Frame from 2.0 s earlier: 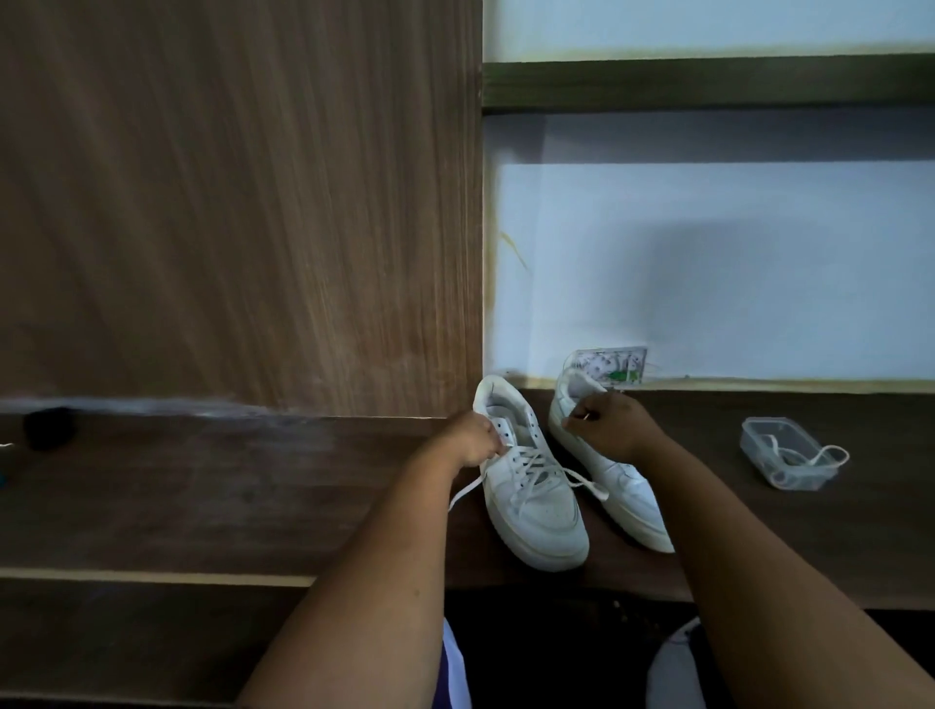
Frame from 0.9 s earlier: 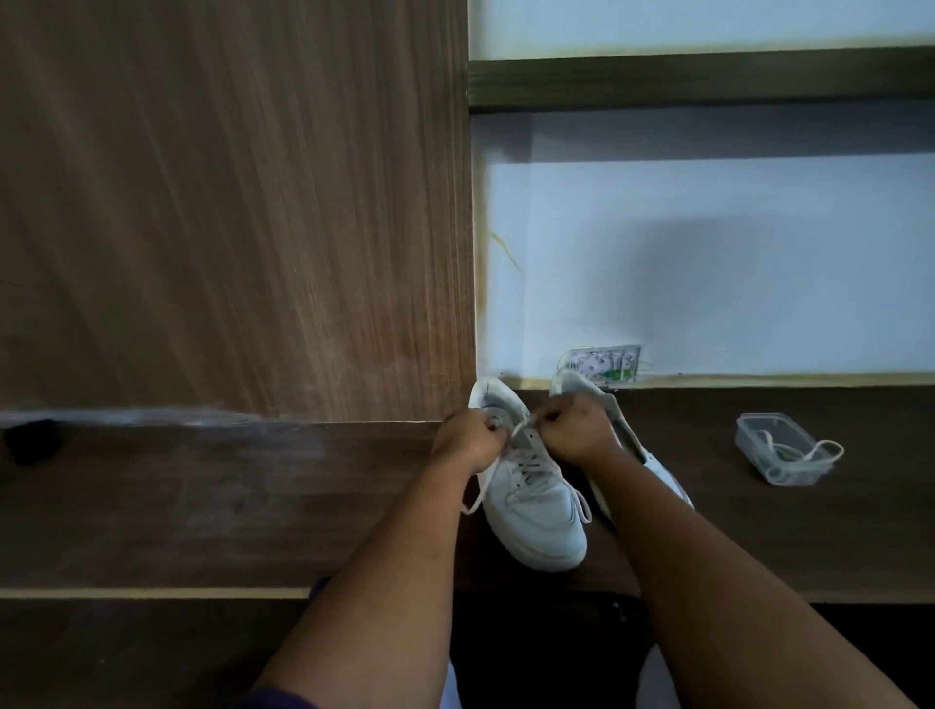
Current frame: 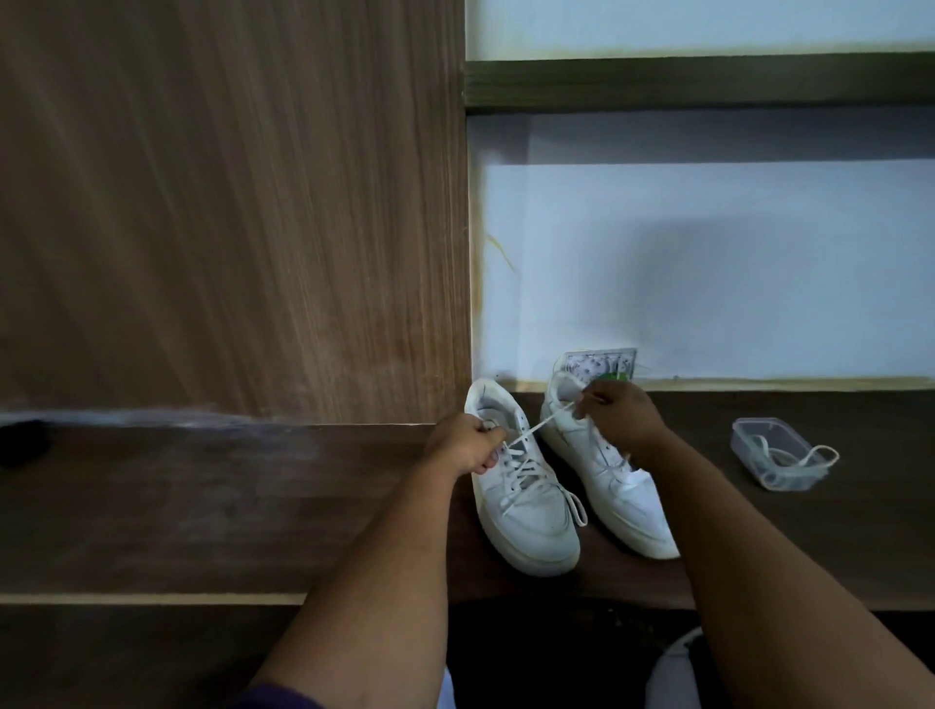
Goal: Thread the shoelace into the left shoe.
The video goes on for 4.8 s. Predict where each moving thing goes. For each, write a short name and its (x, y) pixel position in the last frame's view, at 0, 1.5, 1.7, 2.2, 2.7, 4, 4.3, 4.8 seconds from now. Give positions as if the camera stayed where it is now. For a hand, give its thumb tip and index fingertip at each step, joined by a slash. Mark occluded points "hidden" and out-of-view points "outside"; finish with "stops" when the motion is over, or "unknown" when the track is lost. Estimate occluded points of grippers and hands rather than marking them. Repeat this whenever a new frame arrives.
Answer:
white shoelace: (527, 450) (524, 467) (523, 467) (514, 464) (505, 464) (503, 472) (508, 456) (510, 445)
left hand: (503, 430)/(503, 451) (501, 461)/(491, 450) (504, 449)/(500, 446) (480, 443)/(488, 447) (478, 403)/(479, 418) (495, 408)/(488, 427) (508, 387)/(501, 400) (510, 379)/(511, 377)
right hand: (579, 402)/(573, 416) (520, 427)/(515, 434) (505, 428)/(510, 446) (495, 435)/(501, 452) (504, 439)/(501, 445) (506, 436)/(536, 440) (521, 439)/(535, 450) (519, 374)/(502, 387)

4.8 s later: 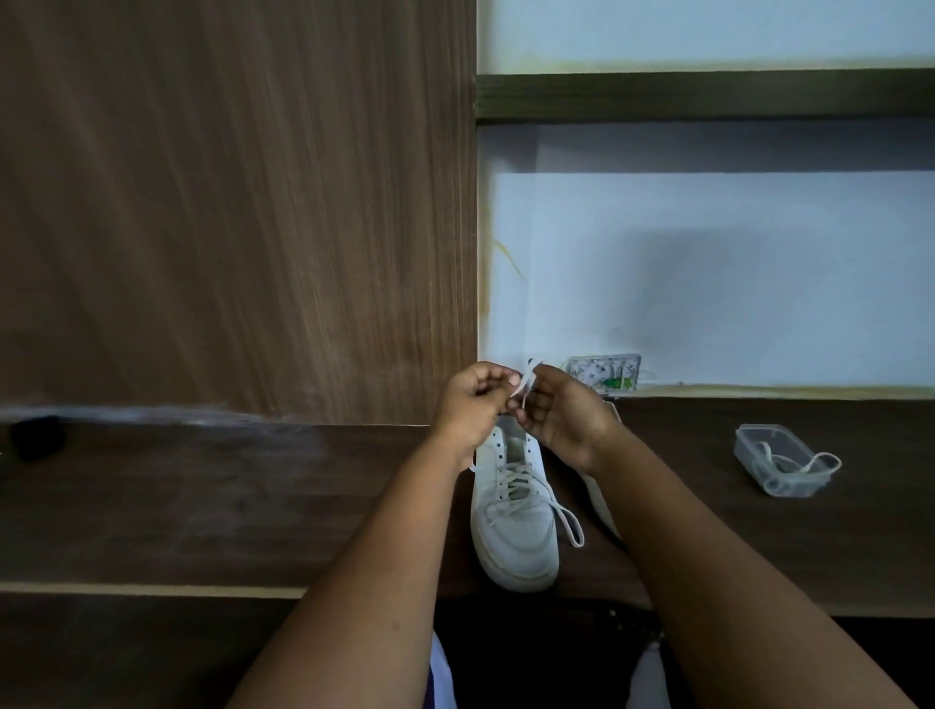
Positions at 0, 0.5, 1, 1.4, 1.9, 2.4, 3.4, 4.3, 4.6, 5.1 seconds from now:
white shoelace: (516, 446) (550, 451) (549, 477) (541, 481) (520, 480) (510, 471) (493, 457) (535, 471) (506, 440) (508, 445)
left hand: (516, 381)/(517, 380) (488, 460)/(490, 469) (511, 466)/(491, 451) (497, 463)/(491, 458) (493, 474)/(495, 466) (448, 436)/(458, 441) (394, 420)/(384, 397) (537, 448)/(548, 442) (487, 349)/(497, 370) (504, 361)/(502, 372)
right hand: (525, 377)/(508, 389) (777, 318)/(778, 306) (550, 365)/(556, 358) (545, 383)/(538, 397) (517, 447)/(512, 450) (505, 457)/(509, 468) (512, 497)/(511, 465) (549, 451)/(536, 459) (667, 353)/(673, 354) (524, 410)/(512, 406)

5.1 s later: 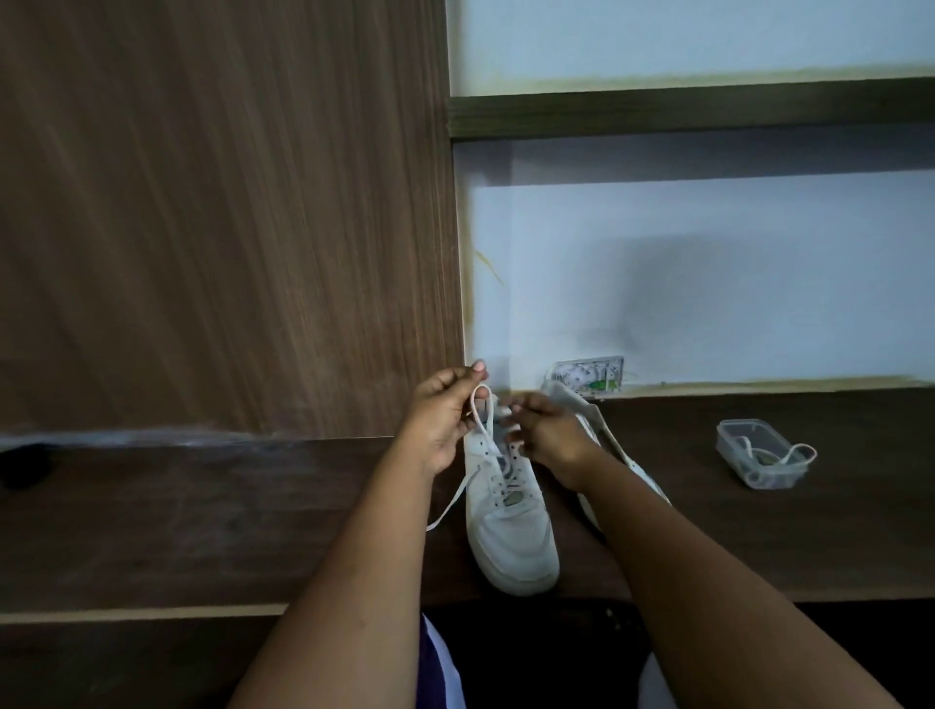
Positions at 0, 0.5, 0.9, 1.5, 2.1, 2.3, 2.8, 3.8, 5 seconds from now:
white shoelace: (494, 452) (474, 460) (491, 469) (494, 479) (508, 484) (509, 483) (522, 456) (517, 466) (497, 473)
left hand: (486, 370)/(484, 380) (455, 384)/(452, 408) (503, 384)/(520, 420) (486, 432)/(490, 438) (505, 449)/(513, 446) (504, 448)/(516, 446) (501, 434)/(502, 442) (487, 467)/(483, 469) (435, 400)/(422, 404)
right hand: (508, 416)/(497, 413) (517, 384)/(504, 408) (497, 400)/(492, 405) (496, 451)/(527, 458) (520, 460)/(525, 464) (519, 455)/(525, 464) (623, 404)/(629, 392) (586, 423)/(602, 436) (506, 401)/(528, 408)

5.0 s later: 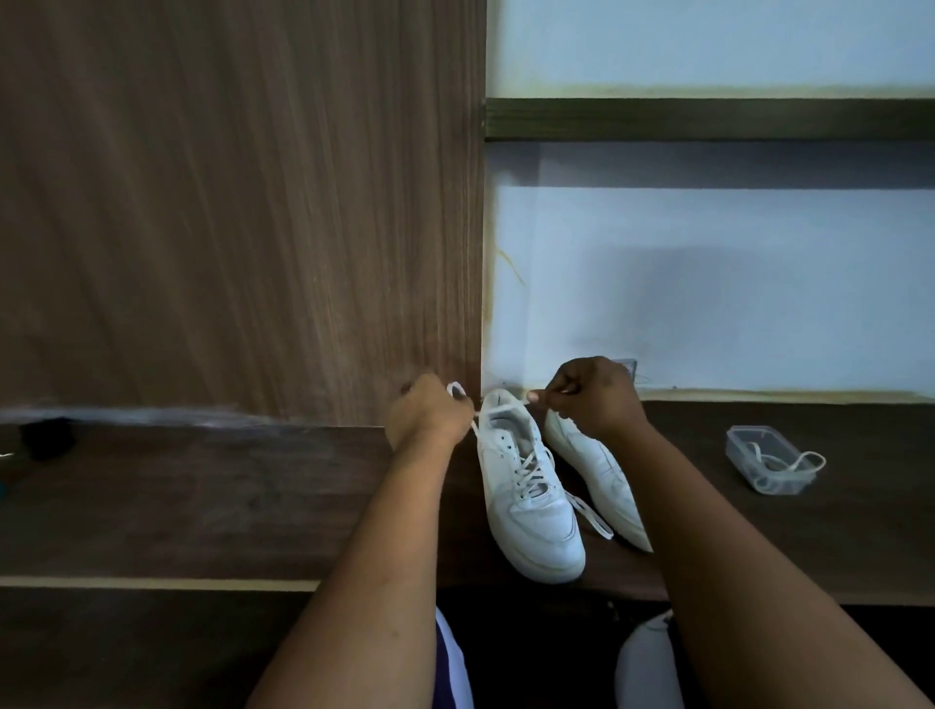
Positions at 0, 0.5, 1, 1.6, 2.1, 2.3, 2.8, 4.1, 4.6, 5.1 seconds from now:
left hand: (460, 390)/(447, 394) (514, 396)/(523, 410) (512, 403)/(511, 414) (512, 417)/(510, 424) (528, 425)/(536, 436) (517, 414)/(533, 425) (528, 436)/(530, 439) (527, 437)/(525, 436) (495, 406)/(498, 405) (514, 453)/(513, 449)
right hand: (530, 393)/(551, 402) (521, 403)/(534, 404) (539, 400)/(535, 405) (532, 431)/(535, 432) (542, 433)/(539, 425) (551, 430)/(556, 429) (546, 440)/(541, 440) (532, 449)/(551, 457) (525, 455)/(522, 436) (540, 428)/(532, 433)

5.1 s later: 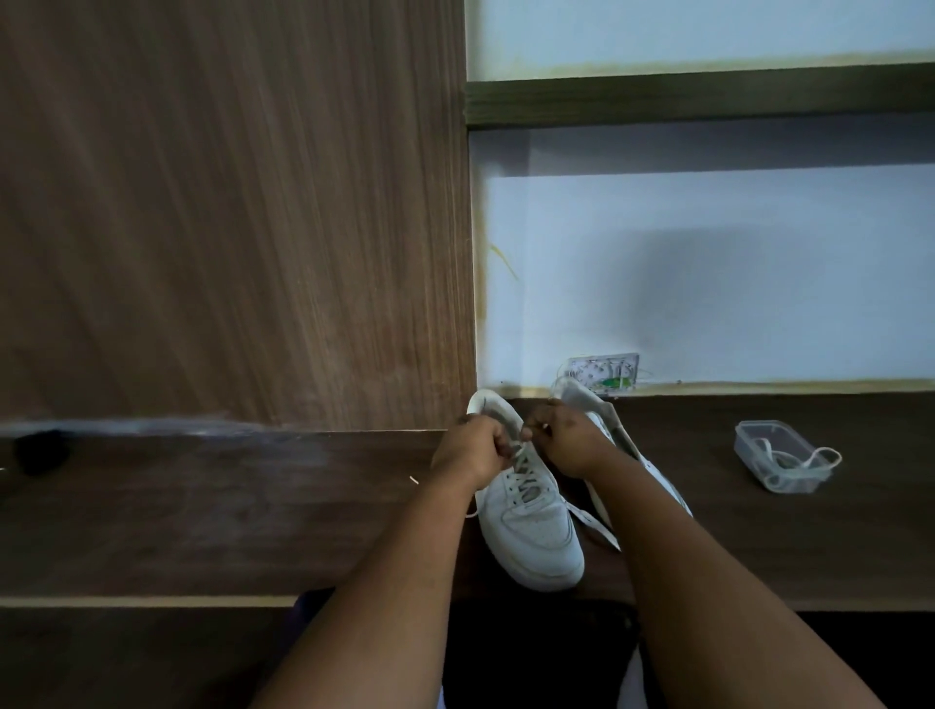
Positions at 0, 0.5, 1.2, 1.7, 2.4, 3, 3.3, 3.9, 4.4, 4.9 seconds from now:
left hand: (508, 458)/(507, 455) (515, 443)/(513, 447) (523, 442)/(516, 450) (513, 457)/(508, 457) (522, 445)/(518, 447) (516, 454)/(510, 464) (511, 436)/(511, 444) (515, 443)/(517, 447) (516, 453)/(507, 452) (513, 445)/(512, 460)
right hand: (535, 431)/(527, 437) (521, 457)/(531, 450) (523, 454)/(530, 447) (531, 448)/(524, 439) (525, 453)/(529, 445) (535, 448)/(519, 444) (533, 448)/(523, 444) (527, 443)/(530, 443) (533, 450)/(536, 434) (520, 444)/(542, 435)

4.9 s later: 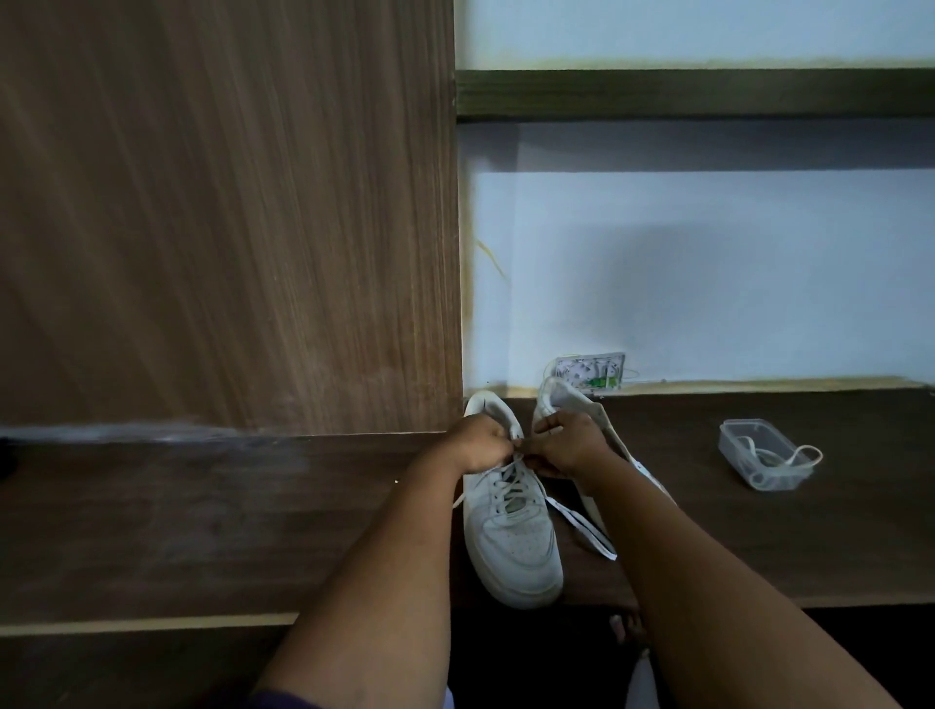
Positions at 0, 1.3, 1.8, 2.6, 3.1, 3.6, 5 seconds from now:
white shoelace: (508, 482) (506, 477) (502, 475) (506, 471) (517, 459) (526, 456) (495, 469)
left hand: (503, 448)/(503, 464) (510, 444)/(500, 442) (481, 435)/(464, 441) (457, 392)/(437, 423) (492, 325)/(506, 336) (539, 361)/(529, 375) (488, 402)/(488, 432)
right hand: (511, 447)/(533, 438) (531, 449)/(533, 450) (514, 473)/(535, 468) (514, 465)/(534, 476) (697, 326)/(687, 352) (577, 371)/(571, 370) (491, 433)/(483, 412)

